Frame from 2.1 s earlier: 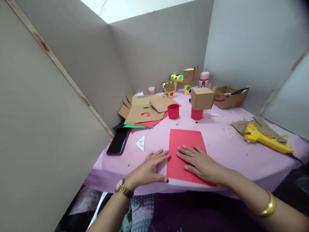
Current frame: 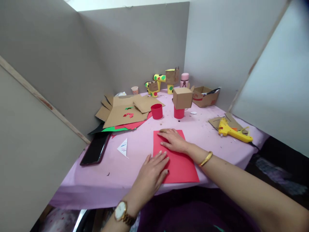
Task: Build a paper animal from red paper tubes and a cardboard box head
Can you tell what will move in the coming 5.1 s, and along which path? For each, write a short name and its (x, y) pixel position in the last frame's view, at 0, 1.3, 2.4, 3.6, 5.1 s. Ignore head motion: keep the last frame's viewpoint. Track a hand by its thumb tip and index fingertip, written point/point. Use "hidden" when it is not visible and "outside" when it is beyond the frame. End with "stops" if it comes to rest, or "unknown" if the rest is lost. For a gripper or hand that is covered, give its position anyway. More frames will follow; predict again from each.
left hand: (168, 172)/(171, 160) (198, 186)/(203, 176) (157, 168)/(157, 175) (159, 179)/(161, 172) (168, 159)/(166, 147)

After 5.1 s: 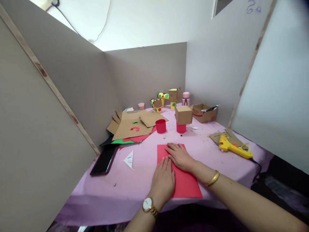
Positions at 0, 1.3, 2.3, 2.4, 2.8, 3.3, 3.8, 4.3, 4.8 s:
left hand: (172, 172)/(171, 160) (172, 171)/(170, 160) (191, 159)/(189, 149) (191, 168)/(189, 156) (190, 177)/(190, 163) (202, 198)/(203, 185) (198, 204)/(203, 202) (170, 189)/(201, 187) (163, 182)/(206, 186)
right hand: (168, 158)/(165, 150) (191, 200)/(185, 182) (192, 200)/(189, 186) (192, 201)/(190, 186) (209, 211)/(198, 201) (203, 173)/(196, 167) (194, 170)/(186, 161) (192, 162)/(187, 153) (198, 157)/(192, 153)

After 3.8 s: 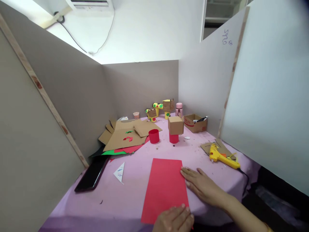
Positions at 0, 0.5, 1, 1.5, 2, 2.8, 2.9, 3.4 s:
left hand: (189, 221)/(194, 219) (159, 205)/(190, 201) (152, 197)/(192, 200) (163, 201)/(199, 215) (158, 193)/(205, 216) (176, 210)/(168, 187) outside/(169, 187) (191, 223)/(198, 222)
right hand: (186, 183)/(178, 173) (185, 174)/(180, 165) (189, 169)/(183, 165) (174, 216)/(170, 220) (177, 217)/(171, 217) (180, 201)/(175, 185) (186, 196)/(179, 182) (189, 213)/(176, 202)

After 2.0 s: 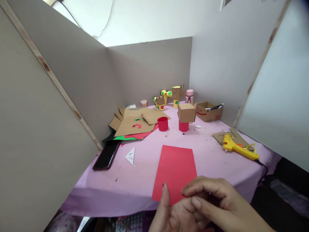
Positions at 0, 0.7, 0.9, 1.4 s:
left hand: (171, 176)/(224, 203) (185, 192)/(177, 171) (191, 212)/(177, 171) (201, 205)/(208, 205)
right hand: (190, 200)/(183, 199) (189, 185)/(183, 170) (195, 181)/(187, 168) (198, 196)/(184, 184)

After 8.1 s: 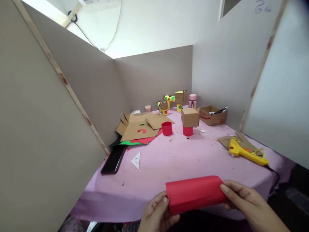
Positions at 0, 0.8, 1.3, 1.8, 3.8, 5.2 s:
red paper sheet: (196, 194) (191, 192) (191, 189) (192, 192) (180, 181) (180, 203)
right hand: (219, 186)/(213, 190) (214, 186)/(212, 195) (215, 187)/(212, 194) (218, 187)/(211, 182) (210, 188)/(206, 180) (188, 183)/(193, 197)

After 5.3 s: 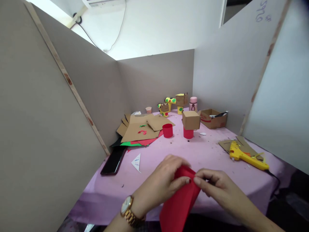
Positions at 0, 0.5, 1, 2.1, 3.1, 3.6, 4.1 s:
red paper sheet: (179, 200) (192, 179) (189, 183) (189, 182) hidden hidden (194, 180)
left hand: (188, 180)/(192, 169) (171, 188)/(172, 195) (170, 183)/(173, 186) (171, 185)/(171, 191) unknown
right hand: (193, 179)/(196, 190) (215, 178)/(212, 184) (211, 187)/(212, 193) (207, 189)/(209, 196) unknown

